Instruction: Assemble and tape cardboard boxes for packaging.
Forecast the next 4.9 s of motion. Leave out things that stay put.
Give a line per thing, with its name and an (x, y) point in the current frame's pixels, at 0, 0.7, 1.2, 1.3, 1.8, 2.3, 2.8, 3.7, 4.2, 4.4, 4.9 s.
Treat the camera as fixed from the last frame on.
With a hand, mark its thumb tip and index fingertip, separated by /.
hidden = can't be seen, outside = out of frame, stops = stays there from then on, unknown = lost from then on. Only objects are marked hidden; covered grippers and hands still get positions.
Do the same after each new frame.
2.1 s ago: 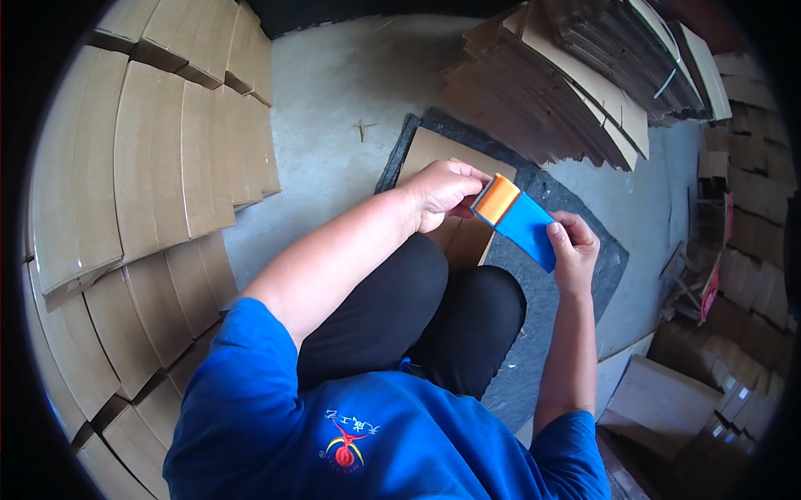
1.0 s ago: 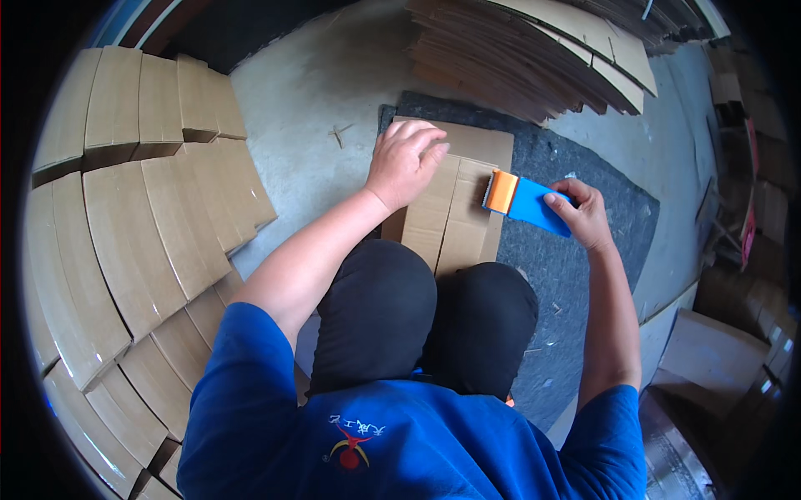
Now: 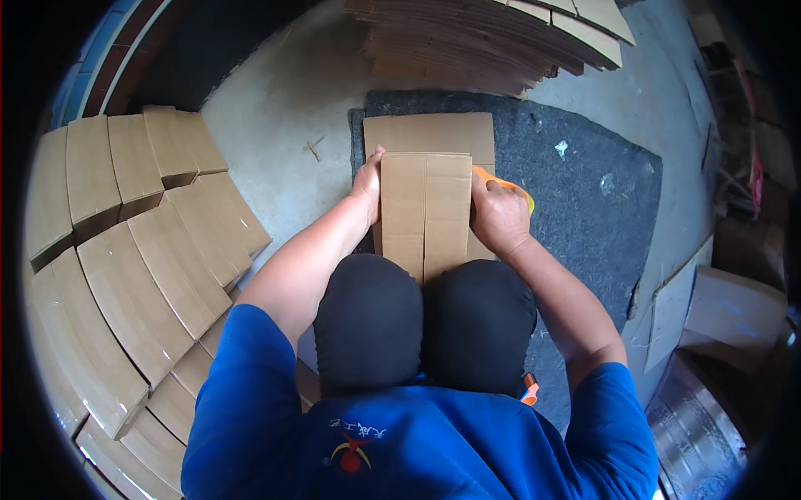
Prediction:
blue and orange tape dispenser: (511, 190) (610, 282) (577, 416) (536, 392) (507, 288) (500, 280) (495, 283) (482, 301) (445, 312) (516, 285) (573, 277)
brown cardboard box: (425, 212) (432, 265) (432, 265) (432, 265) (432, 265) (432, 265) (428, 232) (435, 227) (434, 217) (441, 222) (449, 253)
left hand: (376, 143)/(390, 150) (518, 212)/(566, 244) (390, 491)/(502, 460) (415, 409)/(458, 394) (372, 249)/(375, 252) (394, 243)/(391, 244) (458, 302)/(443, 242) (455, 296)/(448, 249) (409, 151)/(387, 130) (370, 186)/(353, 190) (448, 238)/(454, 235)
right hand: (475, 198)/(477, 187) (657, 307)/(653, 282) (626, 443)/(631, 412) (590, 414)/(593, 386) (524, 285)/(529, 267) (517, 280)/(521, 263) (512, 286)/(517, 267) (462, 298)/(469, 283) (444, 302)/(458, 294) (512, 269)/(515, 261) (595, 286)/(602, 264)

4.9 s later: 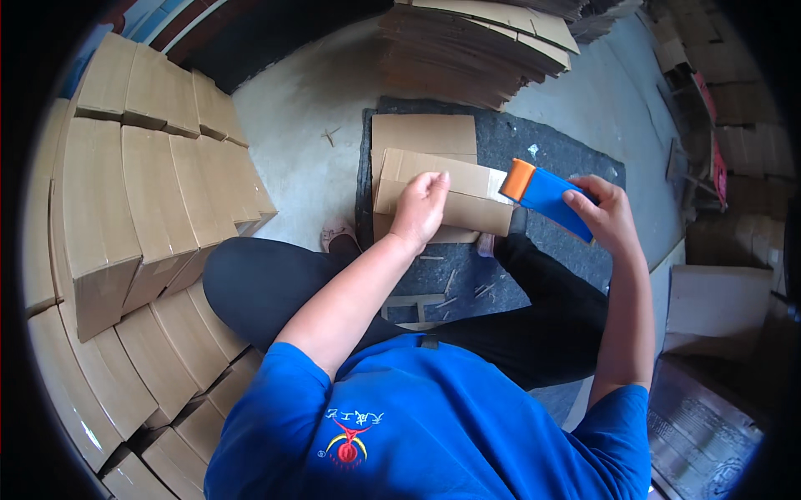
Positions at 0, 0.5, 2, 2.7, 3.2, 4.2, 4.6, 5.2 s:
blue and orange tape dispenser: (546, 196) (490, 218) (450, 188) (536, 214) (533, 211) (546, 219) (522, 218) (512, 247)
left hand: (446, 176)/(449, 182) (435, 181)/(460, 191) (389, 158)/(385, 159) (385, 159)/(385, 168) (503, 231)/(496, 178) (509, 230)/(512, 191) (476, 187)/(481, 150) (426, 195)/(397, 170)
right hand: (563, 196)/(568, 188) (515, 215)/(515, 209) (461, 177)/(473, 175) (548, 210)/(553, 204) (547, 208)/(550, 203) (556, 216)/(562, 215) (508, 222)/(508, 199) (498, 204)/(521, 227)

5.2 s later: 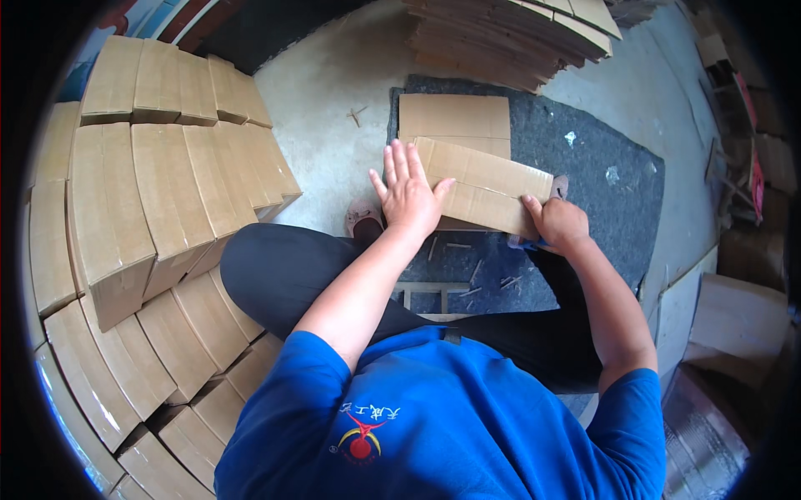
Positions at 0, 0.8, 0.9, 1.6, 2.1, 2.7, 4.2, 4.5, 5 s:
blue and orange tape dispenser: (536, 241) (560, 222) (565, 217) (102, 65) (108, 101) (110, 89) (587, 167) (557, 161) (488, 208)
brown cardboard box: (481, 187) (468, 165) (468, 157) hidden hidden hidden hidden hidden hidden
brown cardboard box: (454, 127) (454, 127) (454, 127) (454, 127) (454, 127) (454, 127) (446, 161) (460, 143) (463, 156)
left hand: (446, 183)/(416, 155) (420, 152)/(394, 146) (415, 146)/(383, 135) unknown
right hand: (524, 195)/(547, 220) (536, 188)/(555, 192) (540, 179)/(558, 182) unknown

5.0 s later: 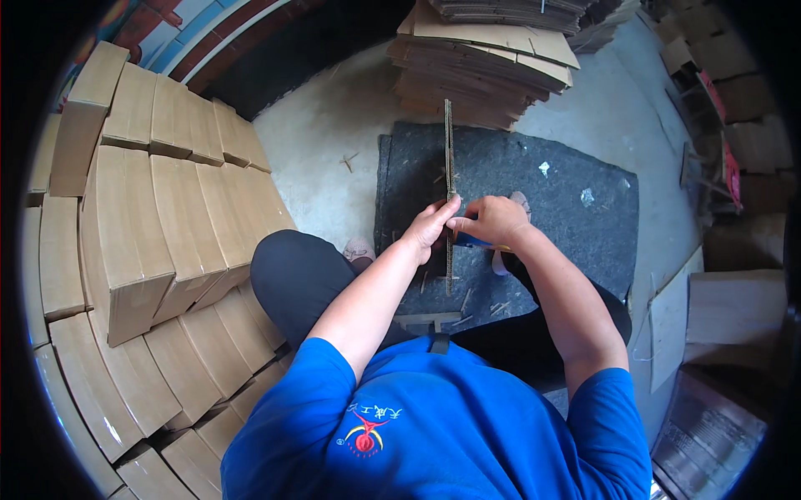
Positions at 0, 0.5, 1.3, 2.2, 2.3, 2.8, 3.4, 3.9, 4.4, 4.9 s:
blue and orange tape dispenser: (473, 237) (484, 244) (529, 239) (527, 236) (527, 235) (528, 238) (525, 231) (518, 222) (524, 231) (516, 286)
brown cardboard box: (449, 194) (454, 195) (458, 208) (455, 212) stops
left hand: (457, 196)/(457, 201) (444, 207)/(434, 179) (417, 242)/(420, 207) (463, 183)/(473, 161) (469, 167)/(481, 136) (467, 201)/(470, 187) (447, 271)/(454, 241) (469, 252)/(440, 208) (463, 257)/(451, 214) (457, 188)/(460, 180)
right hand: (450, 224)/(472, 227) (466, 224)/(475, 227) (491, 199)/(496, 208) (487, 200)/(492, 211) (486, 200)/(491, 211) (488, 201)/(493, 211) (482, 199)/(487, 206) (452, 208)/(479, 181) (460, 219)/(473, 183) (452, 287)/(471, 231)

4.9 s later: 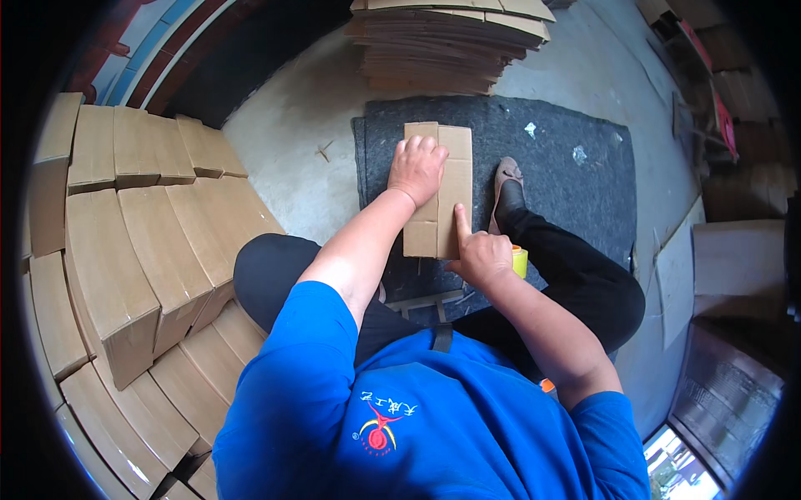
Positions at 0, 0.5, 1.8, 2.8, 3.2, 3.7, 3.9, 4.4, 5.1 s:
blue and orange tape dispenser: (517, 259) (515, 253) (537, 163) (510, 144) (507, 144) (499, 154) (500, 154) (540, 161) (508, 174)
brown cardboard box: (438, 191) (438, 192) (428, 182) (434, 168) (434, 168) (434, 168) (434, 168) (442, 173) (438, 180)
left hand: (441, 162)/(443, 153) (458, 152)/(436, 120) (425, 177)/(427, 154) (462, 116)/(474, 122) (388, 137)/(391, 140) (407, 156)/(400, 150) (396, 155)/(389, 144) (446, 142)/(434, 138) (415, 119)/(432, 145)
right hand: (450, 267)/(462, 206) (460, 266)/(461, 207) (540, 184)/(561, 145) (535, 145)/(535, 132) (523, 140)/(524, 130) (519, 150)/(519, 143) (516, 148)/(517, 145) (542, 153)/(556, 158) (472, 177)/(472, 162)

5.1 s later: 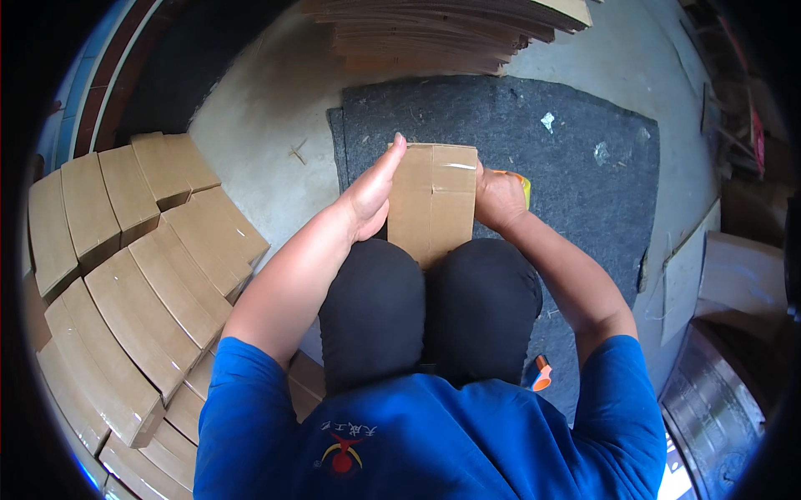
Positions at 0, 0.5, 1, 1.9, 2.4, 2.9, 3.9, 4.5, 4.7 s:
blue and orange tape dispenser: (517, 187) (563, 181) (549, 383) (490, 271) (488, 275) (516, 275) (463, 299) (436, 319) (460, 294)
left hand: (399, 137)/(424, 156) (382, 133)/(403, 134) (408, 344)/(485, 341) (393, 230)/(396, 231) (460, 291)/(439, 241) unknown
right hand: (473, 188)/(474, 169) (592, 187)/(593, 173) (585, 413)/(603, 371) (507, 276)/(511, 255) (501, 279)/(504, 259) (525, 278)/(531, 261) (461, 291)/(474, 270) (431, 316)/(440, 297) (455, 281)/(472, 263)

